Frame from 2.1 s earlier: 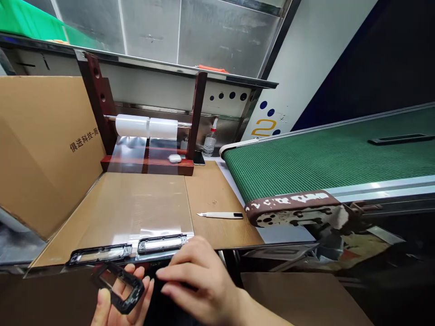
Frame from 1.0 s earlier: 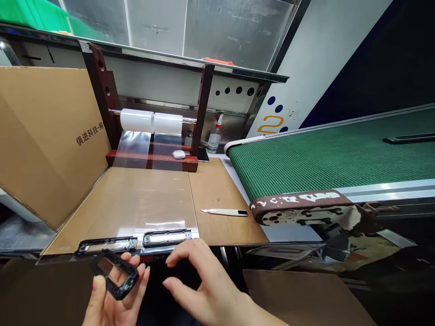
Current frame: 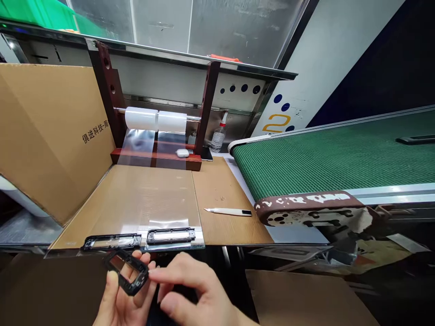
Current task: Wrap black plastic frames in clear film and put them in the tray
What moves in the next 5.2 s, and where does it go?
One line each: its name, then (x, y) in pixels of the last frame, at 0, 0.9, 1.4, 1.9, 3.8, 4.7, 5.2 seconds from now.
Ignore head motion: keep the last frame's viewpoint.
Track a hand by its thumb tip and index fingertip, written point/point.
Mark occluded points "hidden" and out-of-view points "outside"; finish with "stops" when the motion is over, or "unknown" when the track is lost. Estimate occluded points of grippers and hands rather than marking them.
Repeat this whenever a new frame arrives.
black plastic frame: (126, 270) (124, 269) (132, 273) (138, 277) (72, 316) (60, 270) (96, 270)
red tool with thin nozzle: hidden hidden hidden hidden (124, 259) (121, 265) (138, 259)
right hand: (159, 309)/(146, 274) (165, 280)/(154, 277) (157, 281)/(164, 282) (165, 306)/(180, 295) (131, 295)/(134, 258) (119, 276)/(114, 270) (120, 325)/outside

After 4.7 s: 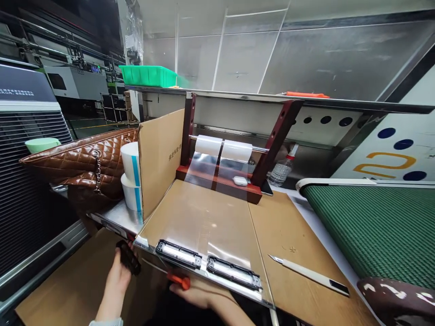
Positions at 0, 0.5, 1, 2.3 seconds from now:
black plastic frame: (128, 257) (161, 274) (234, 312) (233, 251)
red tool with thin nozzle: (178, 280) (201, 284) hidden hidden
right hand: (174, 290)/(169, 282) outside outside (243, 265)/(239, 246)

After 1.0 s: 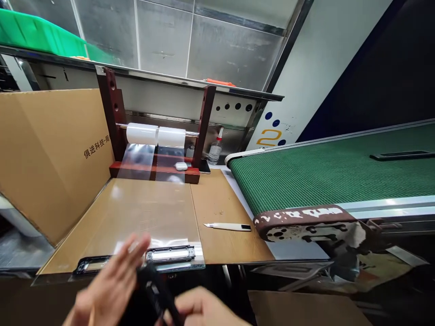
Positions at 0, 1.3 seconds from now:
black plastic frame: (158, 294) (172, 233)
left hand: (78, 278)/(130, 238) (160, 209)/(169, 214)
right hand: outside (182, 241)/(178, 226)

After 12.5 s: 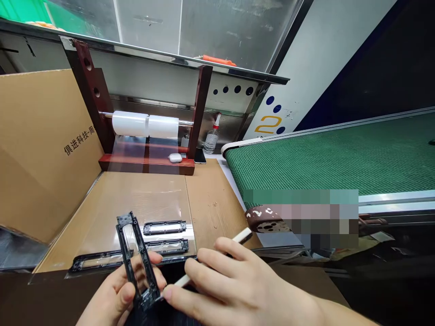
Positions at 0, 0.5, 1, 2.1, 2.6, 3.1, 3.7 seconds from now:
black plastic frame: hidden hidden (146, 247) (152, 301) (131, 311) (102, 301) (121, 237)
white utility knife: (207, 263) (205, 265) (194, 200) stops
right hand: (193, 295)/(177, 286) (201, 276)/(180, 279) (209, 214)/(208, 197) (182, 321)/(178, 281) outside/(165, 290) outside/(127, 314) (136, 247)/(132, 233)

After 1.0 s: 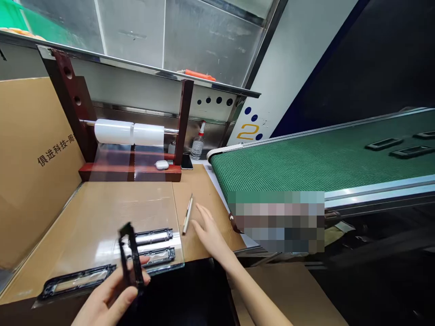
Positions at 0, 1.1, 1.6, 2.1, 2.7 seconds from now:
black plastic frame: (130, 258) (135, 312) (111, 325) (80, 323) (103, 250)
right hand: (195, 219)/(194, 202) outside/(161, 288) outside/(148, 300) outside (119, 260)/(116, 244)

